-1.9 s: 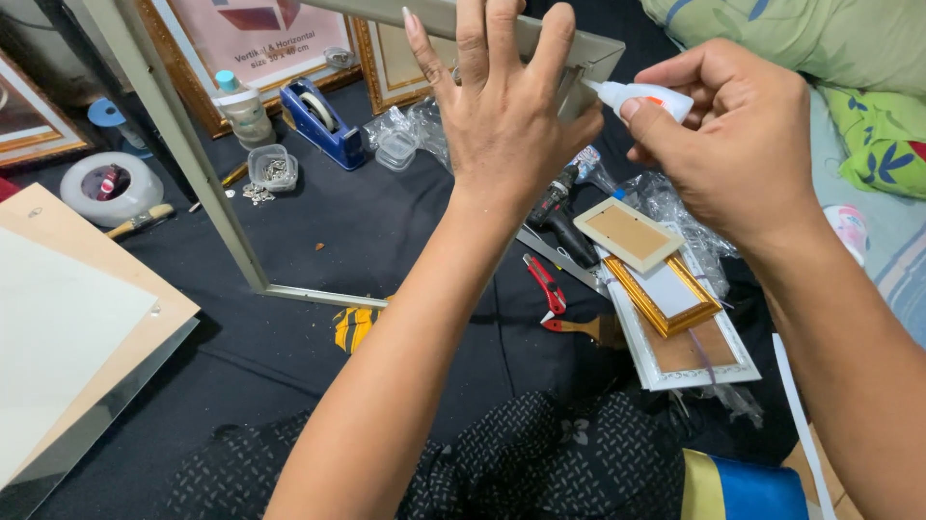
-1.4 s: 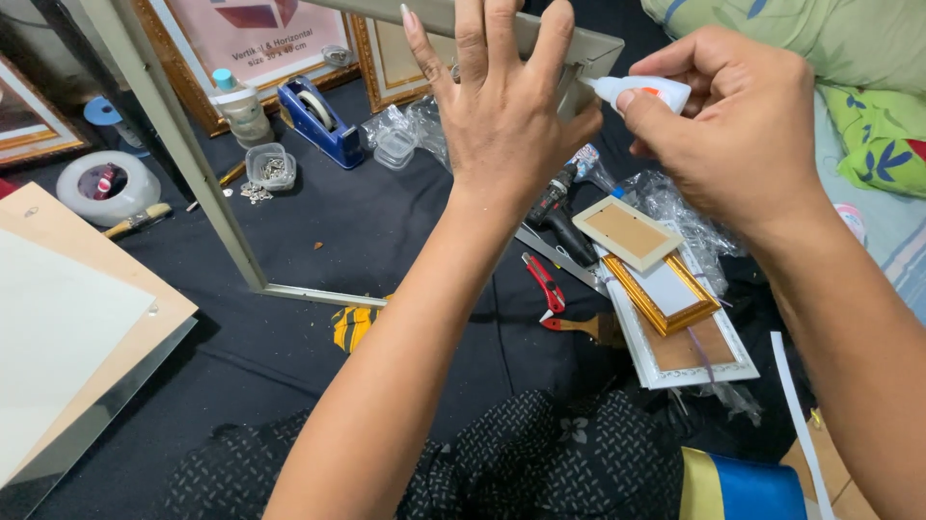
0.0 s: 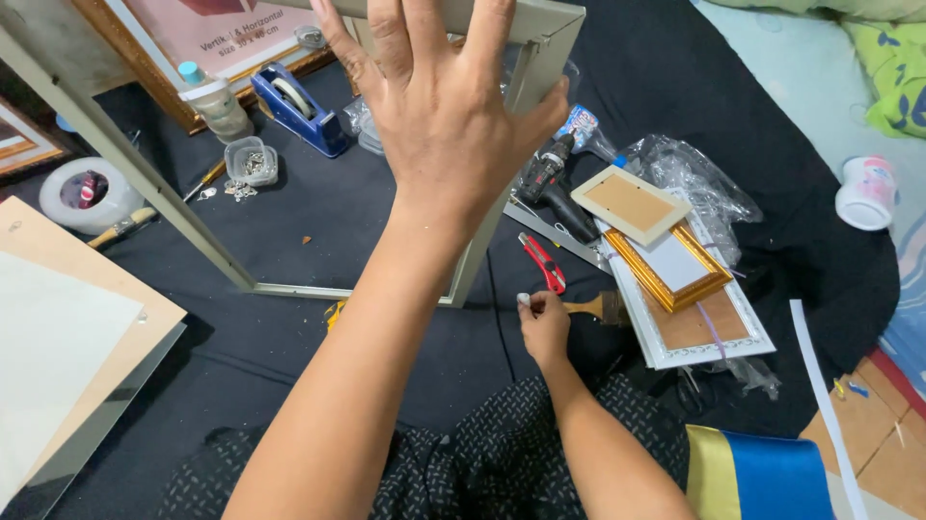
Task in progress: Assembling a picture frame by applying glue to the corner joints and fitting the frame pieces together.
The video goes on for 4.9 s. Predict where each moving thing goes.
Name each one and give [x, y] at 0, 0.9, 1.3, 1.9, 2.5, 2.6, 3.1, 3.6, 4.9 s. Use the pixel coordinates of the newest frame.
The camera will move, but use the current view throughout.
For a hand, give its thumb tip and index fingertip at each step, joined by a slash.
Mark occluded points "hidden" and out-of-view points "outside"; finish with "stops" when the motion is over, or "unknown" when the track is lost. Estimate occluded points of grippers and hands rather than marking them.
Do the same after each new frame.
large cream picture frame: [311, 144] [331, 135] [330, 134] [331, 142] [342, 134] [341, 134] [337, 135] [302, 151] [364, 120]
small white glue bottle: [525, 303] [588, 279] [571, 283] [584, 278] [577, 279] [576, 278] [576, 277] [584, 273] [584, 273]
left hand: [560, 61]/outside [554, 62]/outside [556, 60]/outside [557, 61]/outside [563, 61]/outside [567, 59]/outside [565, 58]/outside [563, 70]/outside [428, 295]/[449, 296]
right hand: [523, 305]/[532, 302] [581, 287]/[589, 287] [578, 296]/[580, 275] [588, 281]/[588, 279] [576, 288]/[577, 280] [578, 290]/[576, 278] [579, 298]/[576, 278] [628, 147]/[655, 101] [567, 74]/outside

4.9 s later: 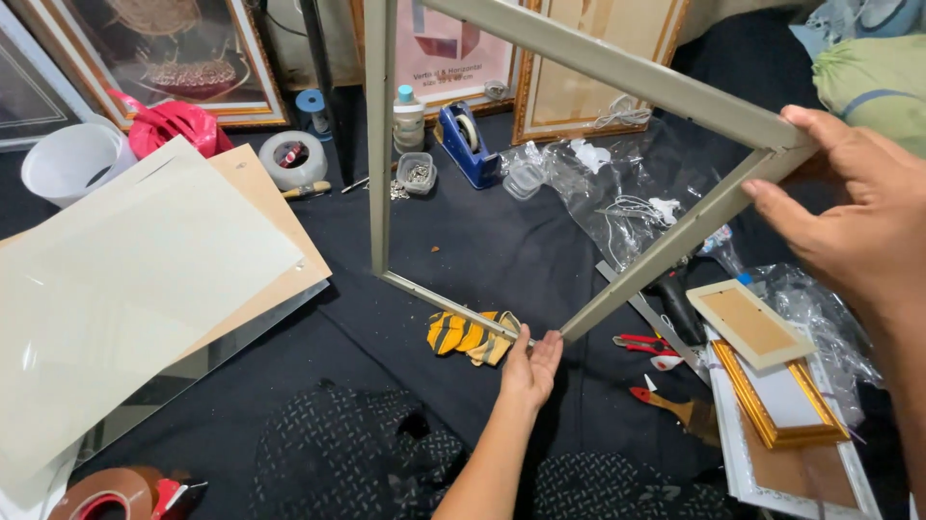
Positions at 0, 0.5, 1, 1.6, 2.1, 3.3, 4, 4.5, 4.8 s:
large cream picture frame: [543, 166] [560, 163] [557, 226] [448, 306] [441, 305] [426, 311] [438, 308] stops
small white glue bottle: [666, 363] [666, 363] [666, 363] [666, 363] [666, 363] [666, 363] [666, 363] [666, 363] [695, 360]
left hand: [521, 328]/[537, 336] [580, 346]/[572, 326] [454, 372]/[453, 352] [479, 380]/[490, 354] [562, 415]/[599, 359] [564, 422]/[597, 358] [573, 419]/[604, 357] stops
right hand: [760, 184]/[789, 109] [798, 184]/[826, 134] [715, 348]/[751, 321] [582, 391]/[610, 382] [578, 395]/[602, 396] [684, 417]/[678, 384] [641, 382]/[648, 396] [675, 389]/[705, 391] [684, 375]/[698, 377]

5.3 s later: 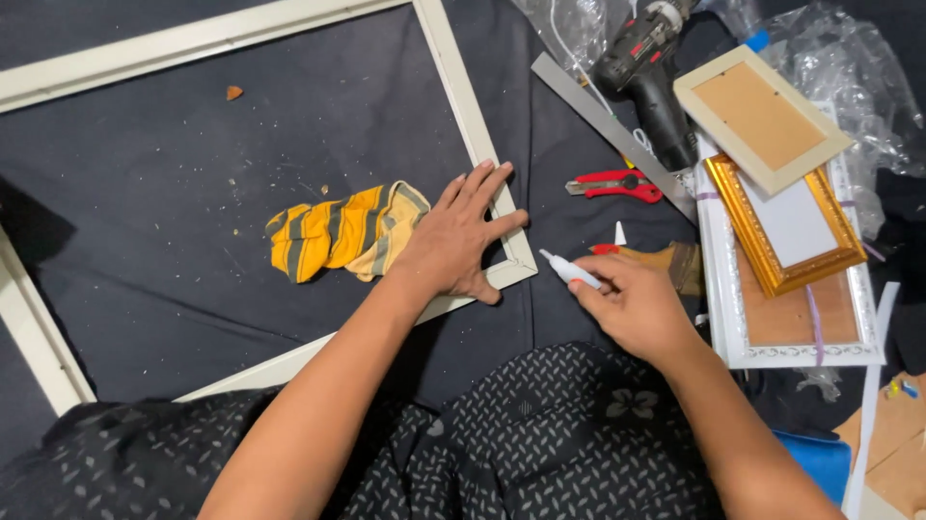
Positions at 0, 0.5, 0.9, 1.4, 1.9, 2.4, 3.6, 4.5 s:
small white glue bottle: [574, 273] [563, 273] [555, 271] [550, 267] [550, 269] [546, 271] [554, 264] [570, 265]

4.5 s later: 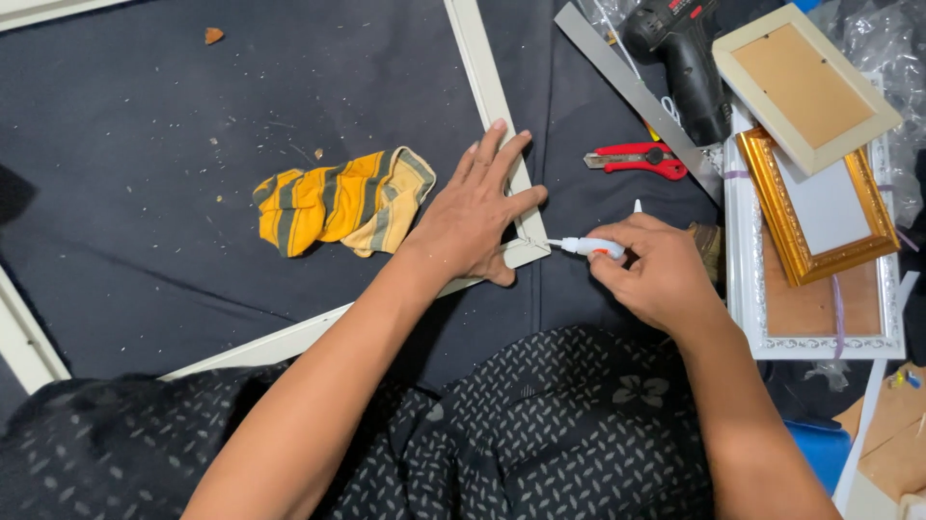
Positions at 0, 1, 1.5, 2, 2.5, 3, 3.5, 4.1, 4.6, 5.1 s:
small white glue bottle: [593, 247] [584, 251] [580, 243] [578, 238] [572, 242] stops
right hand: [601, 258]/[588, 240] [585, 267]/[572, 247] [583, 254]/[570, 241] [580, 258]/[569, 236] [573, 259]/[564, 239] stops

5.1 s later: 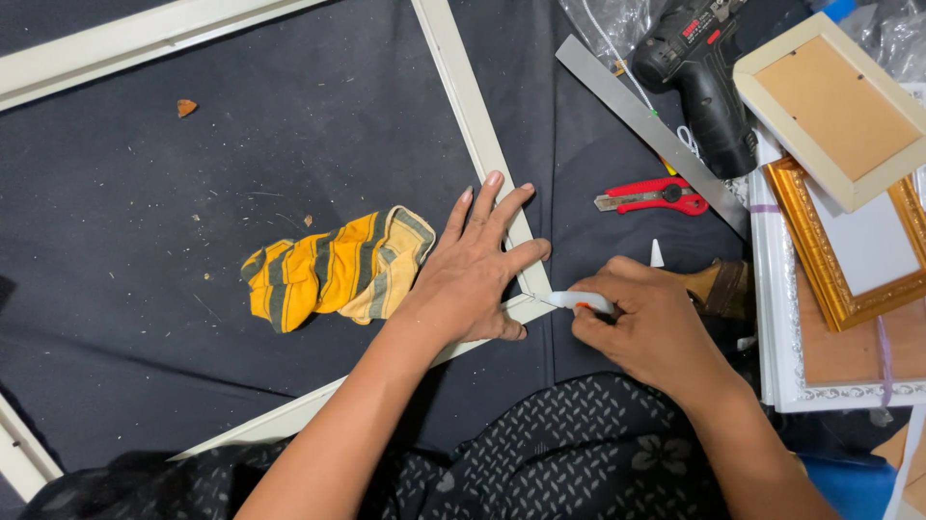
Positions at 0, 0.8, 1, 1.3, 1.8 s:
small white glue bottle: [580, 300] [608, 247] [591, 253] [591, 260] [597, 256]
right hand: [581, 318]/[572, 297] [601, 271]/[612, 249] [586, 269]/[598, 249] [579, 276]/[590, 258] [586, 270]/[591, 255]

